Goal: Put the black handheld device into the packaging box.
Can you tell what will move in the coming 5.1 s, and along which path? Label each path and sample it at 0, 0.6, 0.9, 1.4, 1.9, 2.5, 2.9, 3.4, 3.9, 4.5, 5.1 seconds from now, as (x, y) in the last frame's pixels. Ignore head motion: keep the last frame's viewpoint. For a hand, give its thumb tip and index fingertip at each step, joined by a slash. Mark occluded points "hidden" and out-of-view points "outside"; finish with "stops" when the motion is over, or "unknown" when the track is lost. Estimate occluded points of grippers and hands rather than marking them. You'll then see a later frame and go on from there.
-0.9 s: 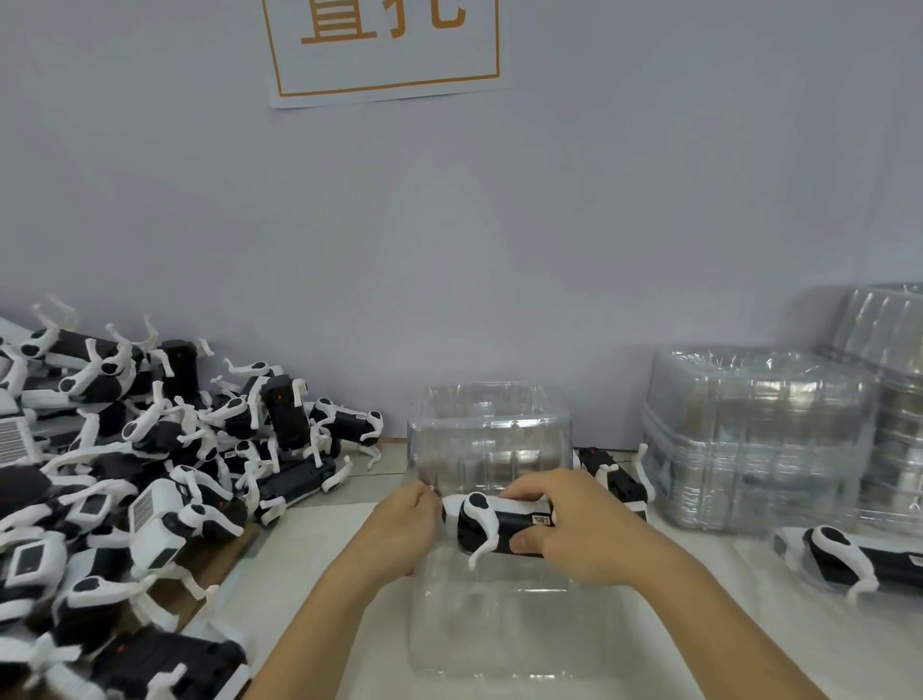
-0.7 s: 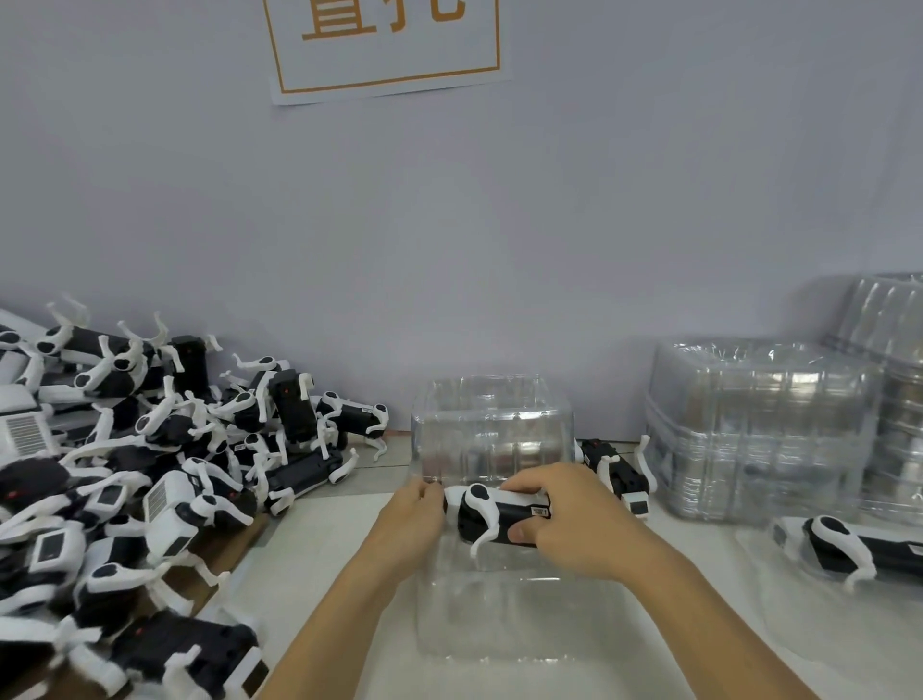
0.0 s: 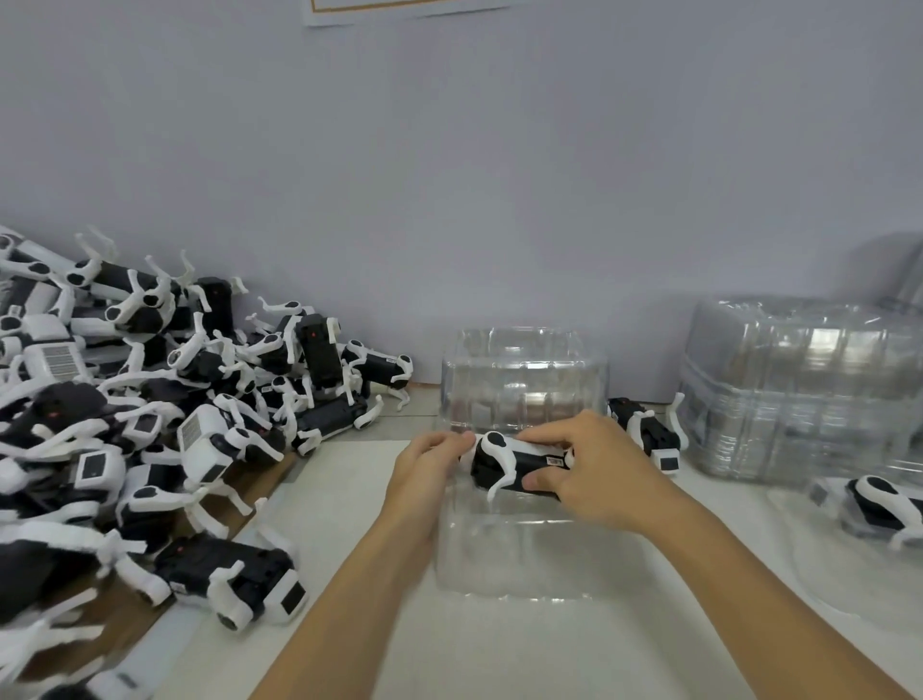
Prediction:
black and white robot dog toy: (522, 463) (519, 471) (521, 474) (520, 476) (521, 486) (520, 490) (518, 491) (515, 491) (514, 490) (515, 493) (530, 489)
left hand: (481, 440)/(481, 444) (465, 434)/(475, 445) (465, 441)/(474, 443) (462, 447)/(471, 445) (468, 468)/(474, 442) (456, 482)/(473, 446) (461, 481)/(475, 445) (461, 479)/(477, 444) (467, 460)/(480, 440) (483, 459)/(481, 447) (484, 462)/(482, 443)
right hand: (516, 482)/(499, 448) (518, 488)/(495, 449) (523, 491)/(497, 455) (519, 491)/(490, 447) (527, 498)/(506, 470) (526, 495)/(516, 474) (501, 473)/(506, 452) (478, 492)/(476, 461) (473, 484)/(475, 459) (501, 471)/(465, 466) (562, 471)/(554, 451)

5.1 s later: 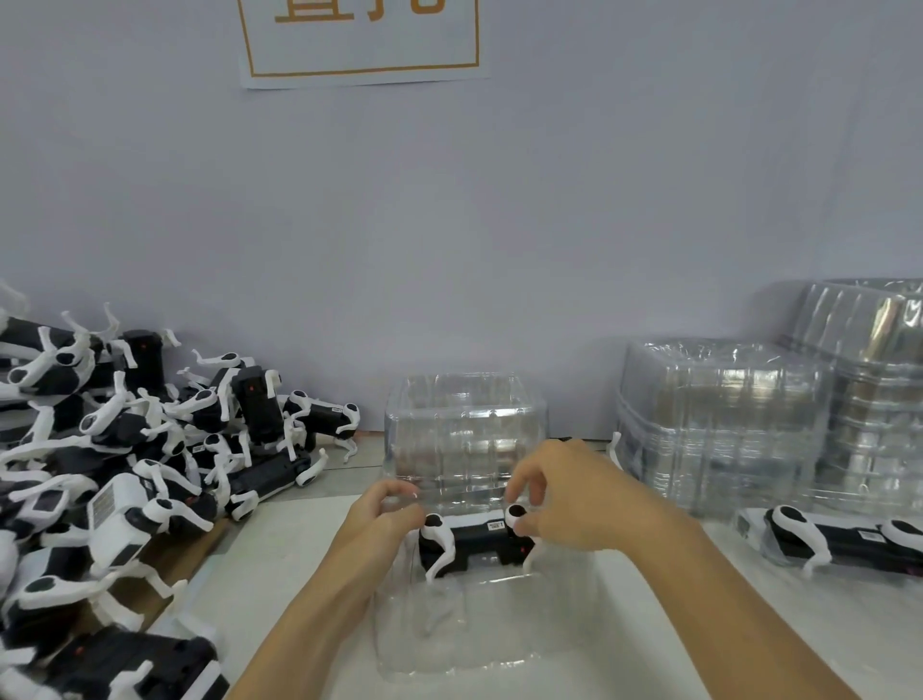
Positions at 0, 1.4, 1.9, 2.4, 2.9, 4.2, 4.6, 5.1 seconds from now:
black and white robot dog toy: (475, 541) (477, 538) (473, 538) (475, 540) (466, 545) (497, 537) (458, 461) (396, 396)
clear plastic packaging tray: (479, 592) (478, 588) (474, 588) (476, 590) (473, 592) (490, 562) (443, 486) (370, 408)
left hand: (427, 517)/(427, 495) (434, 512)/(429, 496) (438, 511)/(429, 497) (431, 513)/(425, 501) (400, 485)/(426, 496) (545, 588)/(543, 526) (440, 438)/(461, 426) (305, 368)/(382, 407)
right hand: (506, 520)/(498, 499) (508, 512)/(502, 496) (508, 509)/(501, 501) (509, 510)/(502, 504) (438, 522)/(412, 522) (527, 414)/(502, 426) (584, 344)/(562, 330) (415, 435)/(408, 421)

